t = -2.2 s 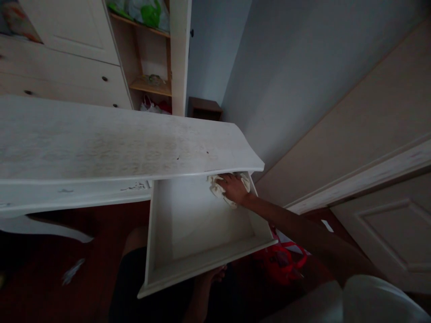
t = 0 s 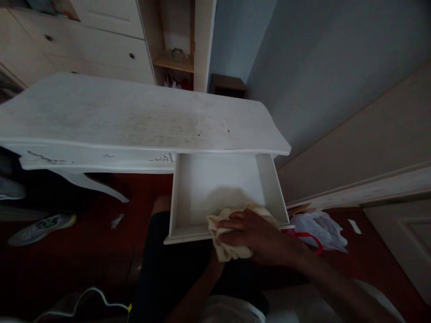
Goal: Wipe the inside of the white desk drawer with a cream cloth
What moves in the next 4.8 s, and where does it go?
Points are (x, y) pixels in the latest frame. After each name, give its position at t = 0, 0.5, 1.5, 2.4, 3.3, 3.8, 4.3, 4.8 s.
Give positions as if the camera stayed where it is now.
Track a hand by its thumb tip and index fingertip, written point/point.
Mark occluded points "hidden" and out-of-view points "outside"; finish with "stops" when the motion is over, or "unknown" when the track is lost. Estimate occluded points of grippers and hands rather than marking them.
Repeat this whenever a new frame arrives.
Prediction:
cream cloth: (232, 233) (178, 214) (238, 126) stops
white desk drawer: hidden hidden (224, 194) (227, 195) (223, 171) (223, 161) stops
right hand: (236, 251)/(216, 243) (172, 220)/(158, 217) (236, 133)/(238, 119) (234, 134)/(239, 120) (235, 135)/(239, 121) (237, 137)/(239, 122) stops

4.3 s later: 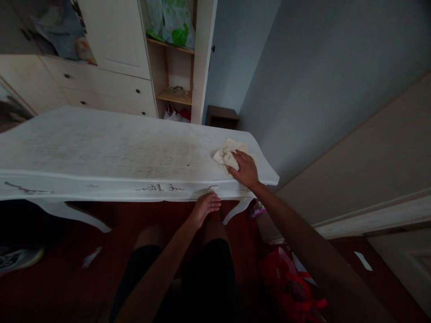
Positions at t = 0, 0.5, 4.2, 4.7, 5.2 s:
cream cloth: (229, 155) (229, 155) (190, 206) (230, 203) (272, 200)
left hand: (216, 191)/(218, 196) (170, 145)/(173, 147) (158, 145)/(162, 145) stops
right hand: (228, 166)/(229, 153) (229, 167)/(230, 153) (204, 195)/(204, 193) unknown

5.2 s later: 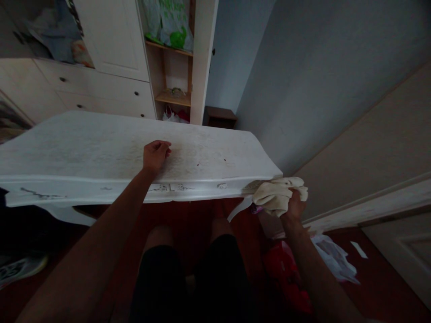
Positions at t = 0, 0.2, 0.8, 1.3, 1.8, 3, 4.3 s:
cream cloth: (277, 195) (296, 174) (232, 153) stops
right hand: (292, 187)/(291, 186) (310, 171)/(313, 164) (220, 173)/(212, 159) (260, 148)/(260, 151) (262, 150)/(266, 151) (263, 151)/(261, 152) (229, 184)/(220, 190)

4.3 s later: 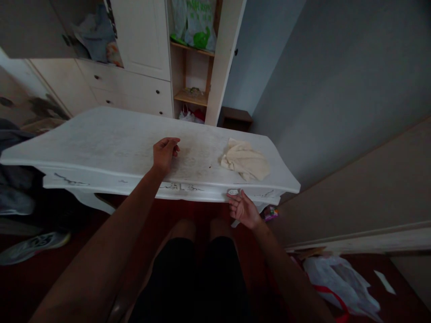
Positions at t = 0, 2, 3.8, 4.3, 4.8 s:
cream cloth: (244, 161) (244, 161) (213, 200) (235, 201) (251, 197)
white desk drawer: (232, 193) (223, 228) (228, 225) (225, 227) (221, 228)
left hand: (177, 142)/(180, 141) (183, 144)/(183, 144) (217, 205)/(212, 188) (238, 212)/(238, 193) (263, 207)/(258, 188)
right hand: (240, 190)/(230, 195) (231, 274)/(227, 271) (228, 277)/(226, 269) unknown

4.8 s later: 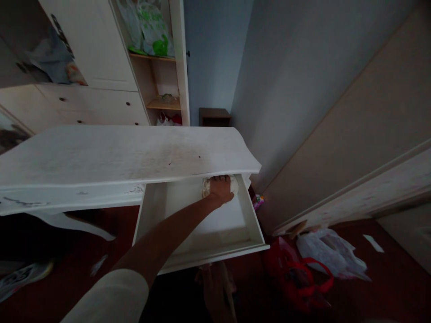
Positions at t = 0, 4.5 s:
cream cloth: (220, 187) (248, 230)
left hand: (233, 193)/(227, 177) (265, 241)/(273, 225)

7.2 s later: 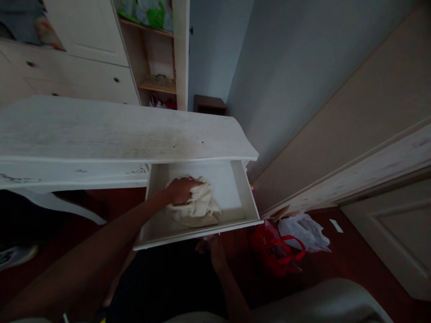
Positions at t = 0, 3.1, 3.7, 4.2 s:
cream cloth: (196, 203) (221, 200) stops
left hand: (189, 193)/(203, 184) (236, 219)/(240, 220) (236, 216)/(238, 210) (243, 213)/(241, 211)

